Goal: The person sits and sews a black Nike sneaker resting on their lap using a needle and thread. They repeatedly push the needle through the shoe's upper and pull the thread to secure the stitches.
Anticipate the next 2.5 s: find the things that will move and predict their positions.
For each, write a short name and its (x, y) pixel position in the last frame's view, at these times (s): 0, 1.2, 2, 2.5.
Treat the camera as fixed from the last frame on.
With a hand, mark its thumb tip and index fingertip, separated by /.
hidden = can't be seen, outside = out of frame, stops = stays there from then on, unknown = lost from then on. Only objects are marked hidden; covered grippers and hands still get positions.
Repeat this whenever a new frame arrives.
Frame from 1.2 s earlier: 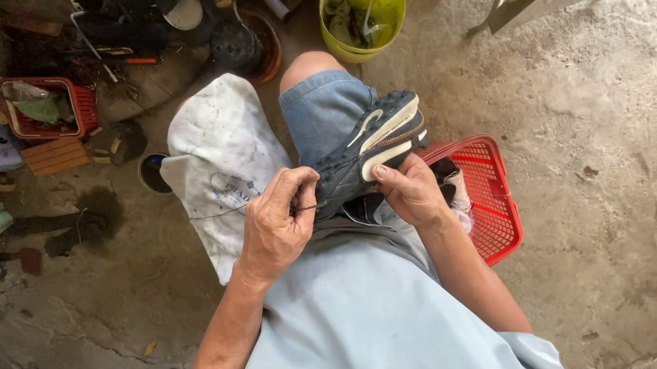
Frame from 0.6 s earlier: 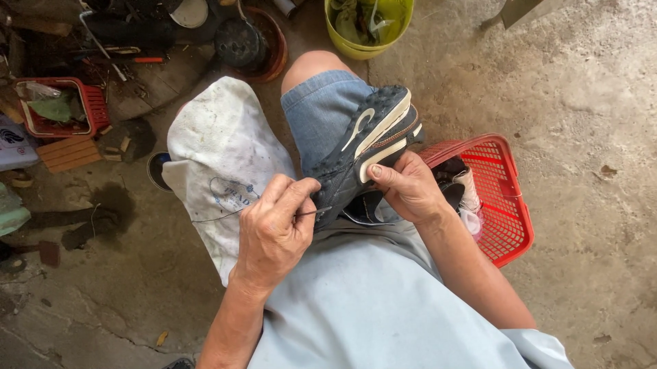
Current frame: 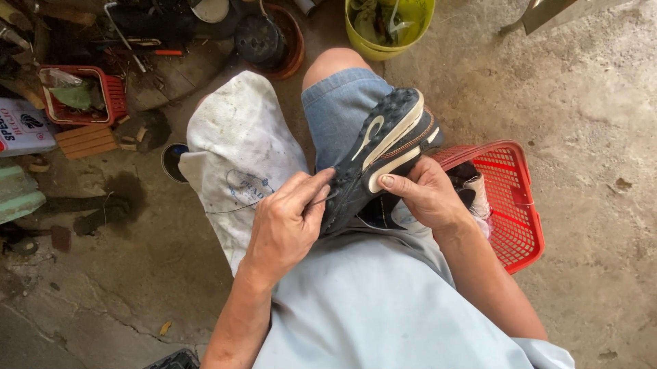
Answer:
black Nike sneaker: (378, 159) (291, 159) (293, 138) (298, 135)
sewing awl needle: (318, 202) (98, 329) (282, 200) (289, 207)
black thread: (240, 208) (240, 208) (243, 198) (257, 203)
left hand: (323, 187)/(336, 173) (64, 301)/(81, 316) (308, 195)/(258, 155) (305, 193)/(273, 214)
right hand: (378, 178)/(370, 163) (317, 165)/(332, 177) (399, 51)/(399, 71) (416, 33)/(416, 53)

